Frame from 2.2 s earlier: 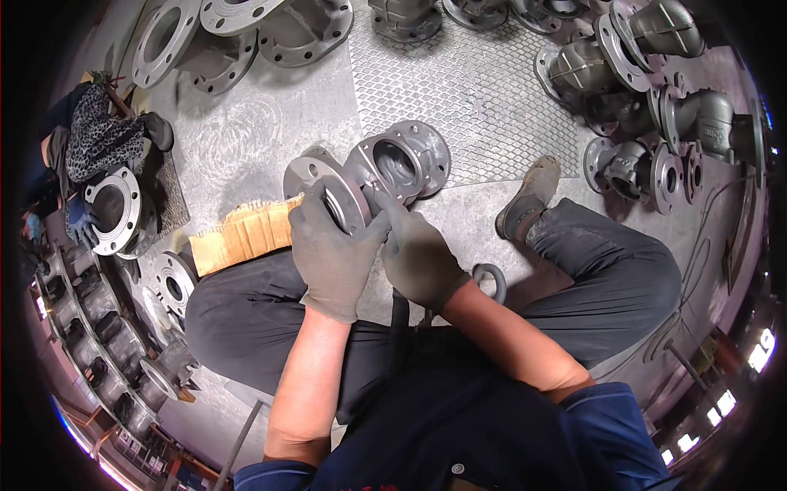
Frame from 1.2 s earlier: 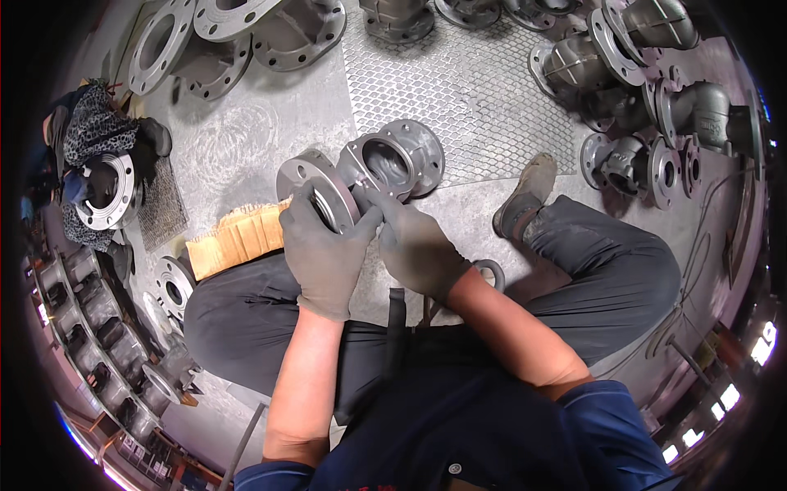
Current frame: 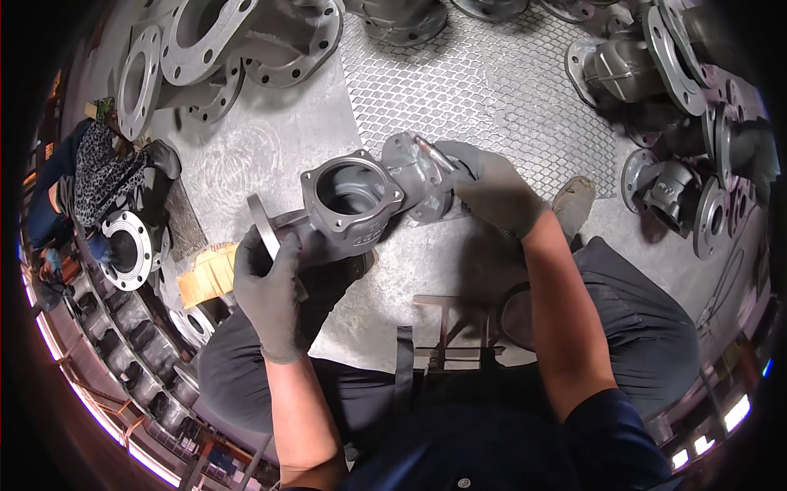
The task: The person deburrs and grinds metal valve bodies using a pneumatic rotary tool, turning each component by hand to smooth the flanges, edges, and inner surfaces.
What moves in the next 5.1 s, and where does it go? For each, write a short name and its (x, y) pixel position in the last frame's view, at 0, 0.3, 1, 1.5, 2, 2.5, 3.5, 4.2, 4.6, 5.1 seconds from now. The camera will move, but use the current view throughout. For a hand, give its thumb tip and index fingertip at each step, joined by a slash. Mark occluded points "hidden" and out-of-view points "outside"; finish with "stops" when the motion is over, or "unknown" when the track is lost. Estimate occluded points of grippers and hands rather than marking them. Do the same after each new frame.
gray flanged metal valve body: (352, 211) (350, 206) (376, 194) (387, 188) (405, 187) (397, 189) (399, 188) (397, 188) (397, 188) (368, 220)
pneumatic rotary grinder with hose: (440, 160) (408, 152) (451, 115) (468, 113) (422, 142) (412, 150) (411, 153) (407, 154) (412, 147) (496, 183)
brown cardboard strip: (208, 275) (207, 272) (239, 254) (262, 226) (277, 222) (280, 223) (280, 223) (279, 223) (278, 224) (223, 278)
left hand: (291, 236)/(267, 226) (287, 233)/(266, 225) (304, 232)/(290, 222) (328, 220)/(302, 211) (340, 219)/(324, 199) (347, 215)/(330, 194) (346, 215)/(333, 197) (345, 215)/(332, 198) (345, 216)/(332, 195) (333, 257)/(279, 220)
right hand: (455, 184)/(433, 154) (431, 165)/(404, 144) (454, 133)/(459, 118) (452, 143)/(469, 126) (447, 137)/(439, 131) (432, 142)/(429, 137) (428, 147)/(430, 138) (425, 150)/(426, 141) (433, 150)/(435, 141) (497, 199)/(494, 164)

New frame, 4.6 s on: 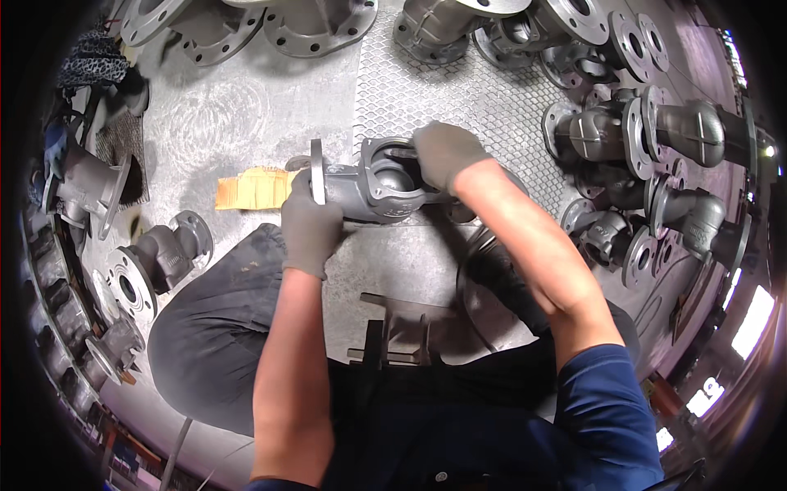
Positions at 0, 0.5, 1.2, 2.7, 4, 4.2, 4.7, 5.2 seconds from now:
gray flanged metal valve body: (385, 184) (368, 204) (366, 213) (394, 208) (373, 178) stops
pneumatic rotary grinder with hose: (407, 151) (473, 199) (415, 221) (452, 205) (436, 204) hidden hidden hidden
brown cardboard strip: (255, 190) (198, 231) (207, 248) (225, 224) (211, 158) (213, 142) stops
left hand: (328, 198)/(317, 175) (324, 234)/(279, 181) (317, 255)/(280, 185) (383, 240)/(327, 171) (302, 215)/(284, 140) (295, 216)/(280, 138) stops
right hand: (427, 158)/(427, 151) (474, 212)/(473, 183) (418, 237)/(414, 205) (456, 216)/(451, 194) (437, 208)/(432, 200) (409, 211)/(409, 205) (400, 211)/(397, 196) (405, 208)/(399, 172)

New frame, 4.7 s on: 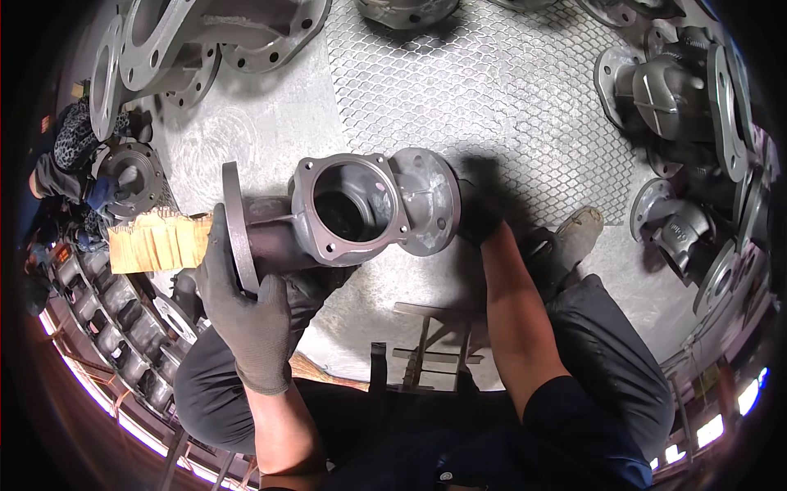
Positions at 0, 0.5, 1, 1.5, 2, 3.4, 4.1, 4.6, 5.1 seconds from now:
gray flanged metal valve body: (342, 214) (341, 213) (340, 212) (343, 213) (344, 213) (369, 254) (353, 243) (353, 228) (384, 214)
pneumatic rotary grinder with hose: hidden hidden hidden hidden hidden (424, 226) (435, 218) (412, 187) (459, 187)
brown cardboard strip: (160, 242) (160, 242) (161, 242) (161, 243) (161, 245) (238, 249) (143, 377) (169, 388) (172, 330)
left hand: (259, 283)/(220, 210) (259, 280)/(220, 209) (256, 282)/(219, 212) (260, 283)/(221, 212) (270, 275)/(227, 204) (388, 284)/(342, 251) (194, 360)/(175, 316) (163, 374)/(162, 367) (171, 315)/(171, 310)
right hand: (426, 213)/(423, 194) (424, 216)/(421, 166) (428, 195)/(415, 176) (434, 204)/(426, 183) (448, 207)/(438, 197) (396, 265)/(411, 251) (407, 241)/(411, 230) (400, 218)/(410, 211) (440, 211)/(441, 206)

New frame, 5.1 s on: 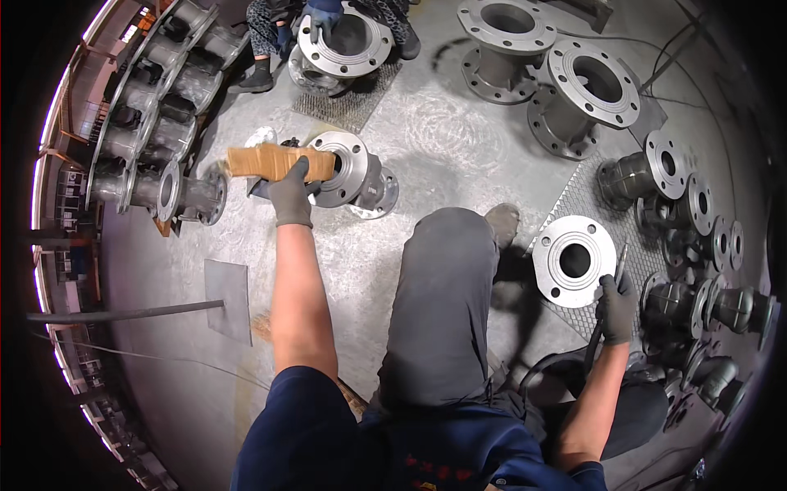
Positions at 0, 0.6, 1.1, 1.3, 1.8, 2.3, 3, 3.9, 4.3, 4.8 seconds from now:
gray flanged metal valve body: (572, 263) (578, 269) (568, 253) (564, 250) (543, 268) (545, 266) (568, 252) (569, 246) stops
pneumatic rotary grinder with hose: (620, 270) (621, 287) (605, 259) (597, 249) (591, 287) (577, 300) (561, 295) (568, 286) stops
brown cardboard strip: (280, 163) (292, 151) stops
left hand: (304, 156)/(295, 153) (326, 184)/(322, 197) (552, 304)/(581, 258) (540, 277)/(564, 242) (513, 267)/(505, 222) (529, 265)/(514, 210) (567, 250)/(542, 193) (577, 229)/(537, 190) (577, 222)/(536, 185) (576, 215)/(537, 191)
right hand: (605, 275)/(602, 275) (608, 286)/(604, 283) (595, 267)/(589, 269) (591, 256)/(585, 253) (590, 296)/(590, 279) (576, 307)/(581, 285) (559, 302)/(564, 284) (565, 293)/(571, 279) stops

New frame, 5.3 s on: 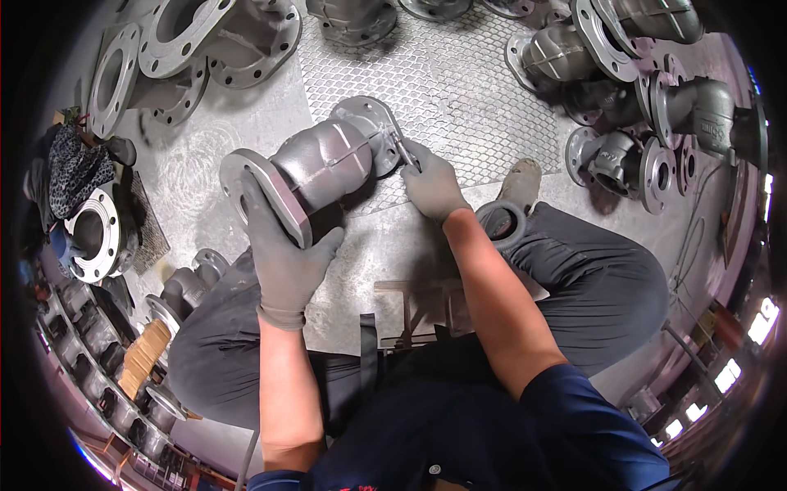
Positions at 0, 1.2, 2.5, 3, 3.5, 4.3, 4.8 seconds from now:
gray flanged metal valve body: (317, 167) (313, 202) (345, 223) (412, 137) (388, 123) (348, 199) (380, 200)
pneumatic rotary grinder with hose: (405, 153) (419, 173) (620, 132) (618, 159) (571, 129) (437, 136) (448, 142)
left hand: (323, 221)/(242, 171) (282, 210)/(240, 195) (344, 231)/(297, 150) (427, 142)/(410, 103) (370, 172)/(364, 174) (365, 200)/(320, 165) (329, 185)/(342, 192)
right hand: (408, 169)/(405, 144) (426, 182)/(412, 162) (622, 189)/(612, 100) (619, 207)/(616, 132) (579, 181)/(569, 116) (423, 166)/(433, 121) (429, 167)/(441, 159)

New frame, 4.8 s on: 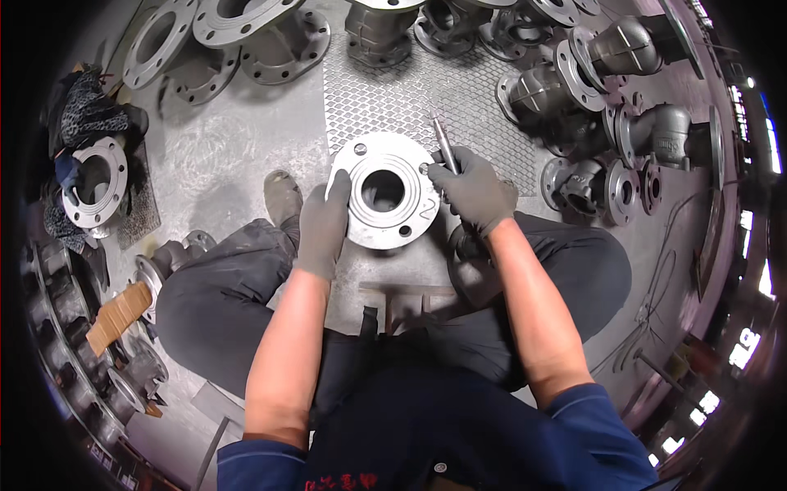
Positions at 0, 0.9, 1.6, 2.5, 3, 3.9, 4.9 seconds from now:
gray flanged metal valve body: (382, 193) (391, 140) (326, 155) (339, 148) stops
pneumatic rotary grinder with hose: (445, 149) (449, 156) (454, 159) (343, 104) (340, 106) (330, 117) (337, 119)
left hand: (341, 173)/(347, 186) (356, 123)/(348, 132) (272, 138)/(285, 143) (287, 130)/(297, 132) unknown
right hand: (429, 166)/(437, 164) (428, 161)/(427, 179) (453, 186)/(449, 167) (365, 95)/(363, 95) (362, 97)/(364, 99) (357, 104)/(358, 105) (360, 107)/(363, 109)

